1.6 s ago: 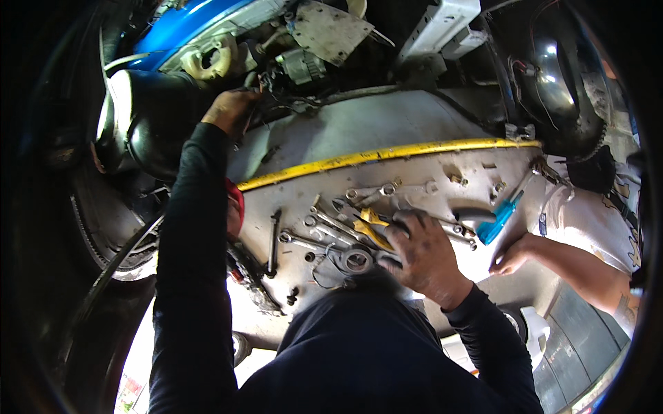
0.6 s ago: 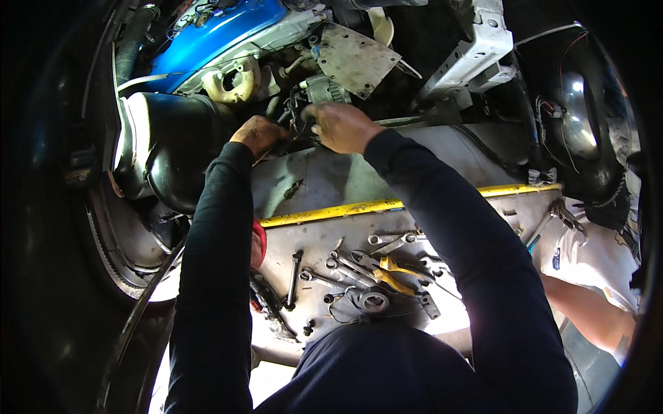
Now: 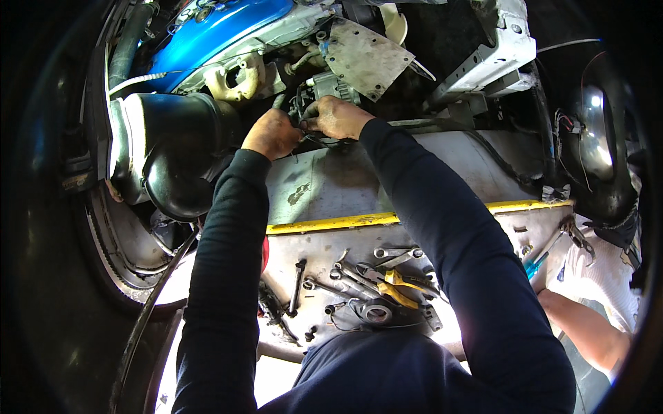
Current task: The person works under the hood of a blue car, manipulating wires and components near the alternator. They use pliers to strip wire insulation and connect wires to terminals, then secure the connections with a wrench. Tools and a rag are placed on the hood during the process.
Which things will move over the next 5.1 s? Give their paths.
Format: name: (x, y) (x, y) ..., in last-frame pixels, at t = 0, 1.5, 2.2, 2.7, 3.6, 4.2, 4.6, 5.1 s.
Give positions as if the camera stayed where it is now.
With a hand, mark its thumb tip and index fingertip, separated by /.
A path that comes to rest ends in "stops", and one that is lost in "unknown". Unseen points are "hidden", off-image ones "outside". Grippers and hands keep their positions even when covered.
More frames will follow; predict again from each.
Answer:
wiring harness with yellow lead: (300, 130) (285, 120) (294, 122) (294, 122) (295, 123) (300, 121) stops
left hand: (297, 131)/(287, 131) (282, 115)/(283, 114) (300, 120)/(297, 120) (296, 121)/(292, 120) (299, 121)/(298, 120) (307, 124)/(307, 120) (312, 131)/(310, 122) (313, 134)/(310, 128)
right hand: (306, 126)/(308, 123) (313, 137)/(312, 129) (317, 129)/(318, 124) (328, 148)/(328, 141) (317, 121)/(315, 113) (319, 115)/(316, 107) (319, 108)/(319, 101) (321, 105)/(318, 100)

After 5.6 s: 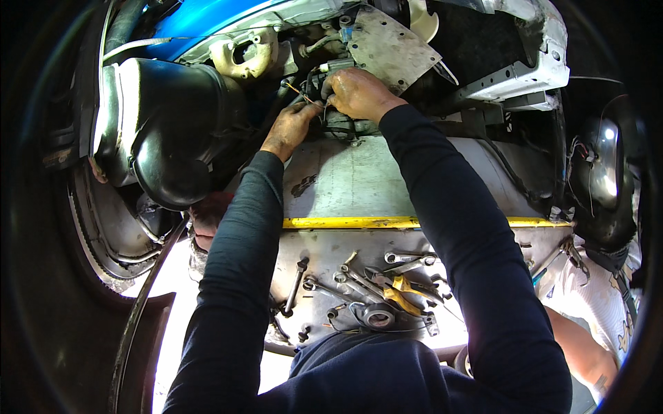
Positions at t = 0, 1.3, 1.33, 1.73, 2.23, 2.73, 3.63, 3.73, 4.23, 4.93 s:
yellow-handled pliers: (399, 290) (399, 290) (399, 290) (401, 289) (351, 119) (350, 117) (352, 120) (352, 120) (350, 117) (363, 123)
left hand: (318, 110)/(318, 107) (311, 114)/(320, 110) (311, 113)/(320, 110) (312, 109)/(322, 109) (312, 115)/(319, 111) (317, 115)/(319, 114) (305, 122)/(318, 115) (304, 121)/(318, 115) (302, 118)/(313, 114) (313, 128)/(321, 112)
right hand: (332, 96)/(330, 90) (409, 321)/(410, 304) (408, 319)/(410, 302) (413, 318)/(424, 297) (356, 133)/(368, 124) (354, 133)/(364, 121) (355, 135)/(365, 122) (355, 136)/(365, 122) (352, 131)/(360, 118) (370, 138)/(383, 130)

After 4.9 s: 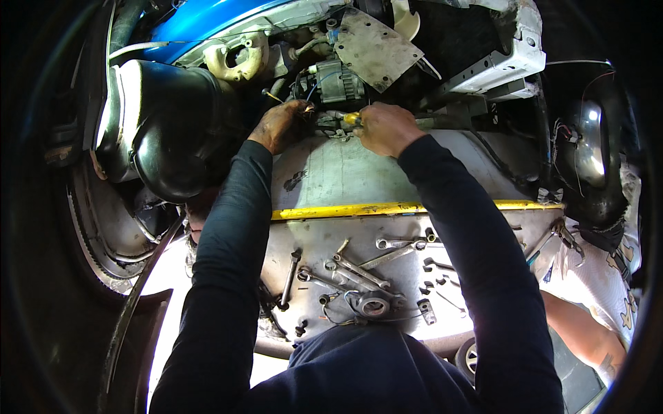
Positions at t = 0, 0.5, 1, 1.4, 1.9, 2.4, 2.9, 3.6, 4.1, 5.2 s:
yellow-handled pliers: (351, 120) (365, 282) (379, 282) (373, 283) (376, 281) (376, 281) (371, 280) (365, 174) (341, 134) (335, 125)
wiring harness with yellow lead: (295, 106) (289, 105) (286, 101) (286, 102) (288, 102) (273, 104) (274, 105) (281, 108) (292, 112) (294, 109)
thin blue-grey wire: (316, 84) (316, 84) (316, 84) (316, 84) (310, 95) (380, 290) (364, 320) stops
left hand: (304, 127)/(311, 112) (297, 106)/(305, 108) (289, 103)/(299, 103) (292, 105)/(301, 104) (292, 103)/(301, 105) (281, 110)/(280, 112) (279, 113)/(284, 111) (291, 119)/(289, 118) (303, 127)/(300, 126) (307, 119)/(300, 121)
right hand: (357, 133)/(370, 125) (380, 303)/(385, 285) (399, 299)/(399, 286) (388, 296)/(388, 279) (330, 95)/(328, 90) (398, 310)/(402, 301) (383, 292)/(379, 272) (372, 207)/(370, 178) (349, 145)/(356, 141) (335, 140)/(345, 130)

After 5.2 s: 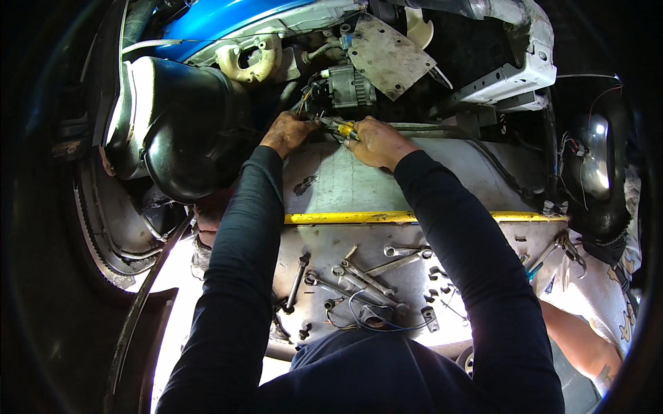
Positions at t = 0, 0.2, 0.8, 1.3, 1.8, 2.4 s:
left hand: (318, 123)/(311, 125) (318, 124)/(309, 127) (330, 114)/(318, 125) (317, 115)/(311, 119) (315, 110)/(306, 95) (318, 120)/(313, 115)

